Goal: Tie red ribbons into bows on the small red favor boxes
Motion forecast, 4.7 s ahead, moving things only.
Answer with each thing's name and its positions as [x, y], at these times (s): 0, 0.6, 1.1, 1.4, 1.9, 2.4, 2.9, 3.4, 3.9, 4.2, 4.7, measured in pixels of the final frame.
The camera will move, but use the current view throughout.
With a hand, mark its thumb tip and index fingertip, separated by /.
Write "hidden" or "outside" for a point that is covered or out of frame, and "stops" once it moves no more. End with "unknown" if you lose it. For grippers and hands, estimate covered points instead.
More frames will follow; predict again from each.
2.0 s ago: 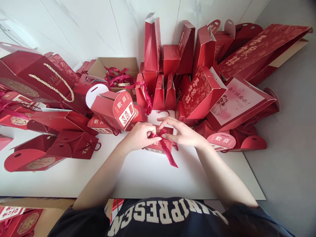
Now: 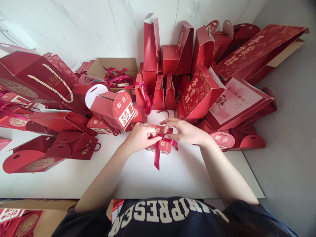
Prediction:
left hand: [160, 137]/[148, 139] [161, 140]/[148, 138] [162, 142]/[148, 138] [157, 137]/[148, 139] [155, 133]/[147, 141] [156, 133]/[147, 140] [157, 132]/[148, 140] [157, 130]/[149, 139] [159, 132]/[152, 141] stops
right hand: [168, 136]/[165, 136] [165, 136]/[167, 141] [166, 135]/[170, 139] [167, 136]/[169, 139] [168, 132]/[167, 135] [169, 139]/[173, 141] [169, 141]/[166, 140] [175, 143]/[167, 145] [181, 143]/[181, 143] [169, 140]/[169, 137] [170, 141]/[170, 145]

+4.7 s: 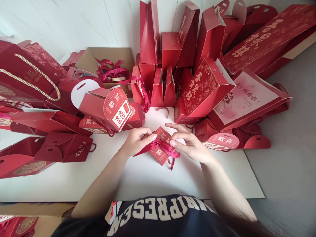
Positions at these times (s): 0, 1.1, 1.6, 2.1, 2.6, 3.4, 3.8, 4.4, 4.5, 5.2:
small red favor box with ribbon bow: [161, 145] [161, 145] [161, 143] [165, 140] [165, 139] [161, 139] [161, 141] [159, 138] stops
left hand: [156, 135]/[150, 142] [155, 139]/[146, 142] [154, 136]/[148, 142] [157, 135]/[150, 141] [159, 136]/[152, 142] [151, 137]/[144, 137] [151, 155]/[150, 166] [150, 143]/[149, 149] [150, 143]/[148, 149] [153, 137]/[153, 134]
right hand: [170, 144]/[170, 148] [170, 144]/[174, 148] [170, 143]/[174, 147] [175, 130]/[173, 129] [166, 140]/[165, 139] [172, 135]/[171, 135] [166, 140]/[170, 143] [167, 133]/[171, 141] [167, 132]/[171, 140] [168, 130]/[168, 136]

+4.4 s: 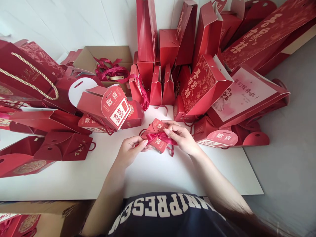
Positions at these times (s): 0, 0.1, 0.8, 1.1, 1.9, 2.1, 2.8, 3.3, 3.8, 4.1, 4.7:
left hand: [148, 141]/[148, 147] [148, 141]/[147, 147] [151, 135]/[152, 132] [150, 133]/[153, 130] [151, 126]/[147, 133] [153, 134]/[152, 135] [148, 121]/[154, 122] [148, 125]/[145, 133] [148, 130]/[144, 133] [152, 130]/[145, 136] [153, 130]/[141, 138]
right hand: [166, 131]/[169, 139] [166, 130]/[169, 138] [167, 127]/[167, 133] [166, 127]/[166, 134] [166, 128]/[166, 137] [167, 128]/[167, 136] [166, 129]/[166, 139] [166, 129]/[168, 139] [167, 131]/[169, 139] [172, 125]/[171, 130] [170, 138]/[173, 146]

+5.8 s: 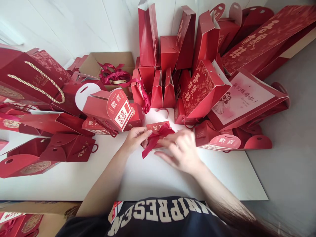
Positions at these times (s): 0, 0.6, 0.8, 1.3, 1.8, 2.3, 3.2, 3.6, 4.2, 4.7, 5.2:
left hand: [152, 131]/[146, 140] [156, 135]/[145, 139] [155, 135]/[143, 139] [155, 137]/[147, 139] [157, 138]/[150, 138] [158, 140]/[153, 136] [154, 133]/[140, 139] [158, 135]/[139, 140] [158, 130]/[143, 133] [163, 135]/[145, 133] [161, 130]/[143, 134]
right hand: [161, 150]/[159, 139] [153, 150]/[146, 150] [157, 154]/[154, 153] [172, 144]/[167, 137] [160, 130]/[163, 136] [163, 130]/[168, 138] [166, 128]/[169, 137] [166, 127]/[169, 138] [167, 124]/[168, 133] [165, 124]/[171, 130] [165, 124]/[170, 130]

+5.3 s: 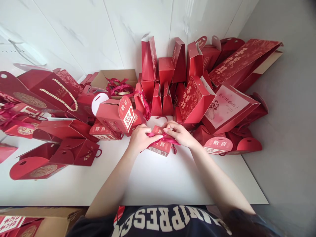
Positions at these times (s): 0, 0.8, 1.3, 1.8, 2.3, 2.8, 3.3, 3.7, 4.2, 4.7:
small red favor box with ribbon bow: [159, 141] [159, 138] [158, 137] [155, 134] [156, 134] [155, 135] [158, 137] stops
left hand: [162, 136]/[146, 138] [161, 137]/[151, 132] [164, 147]/[153, 135] [159, 142]/[155, 133] [160, 142]/[155, 133] [161, 141]/[157, 135] [154, 138]/[147, 129] [154, 134]/[154, 132] [147, 131]/[147, 132] [149, 131]/[151, 131]
right hand: [165, 129]/[169, 134] [167, 127]/[167, 131] [163, 129]/[159, 133] [160, 127]/[157, 130] [160, 128]/[156, 131] [160, 128]/[156, 132] [168, 125]/[164, 127] [166, 130]/[167, 135] [165, 132]/[165, 132] [164, 135]/[163, 140]

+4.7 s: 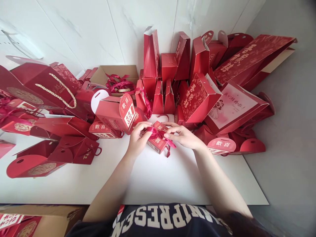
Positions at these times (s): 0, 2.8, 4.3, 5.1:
left hand: [151, 130]/[152, 130] [146, 129]/[150, 132] [152, 128]/[151, 133] [159, 134]/[155, 130]

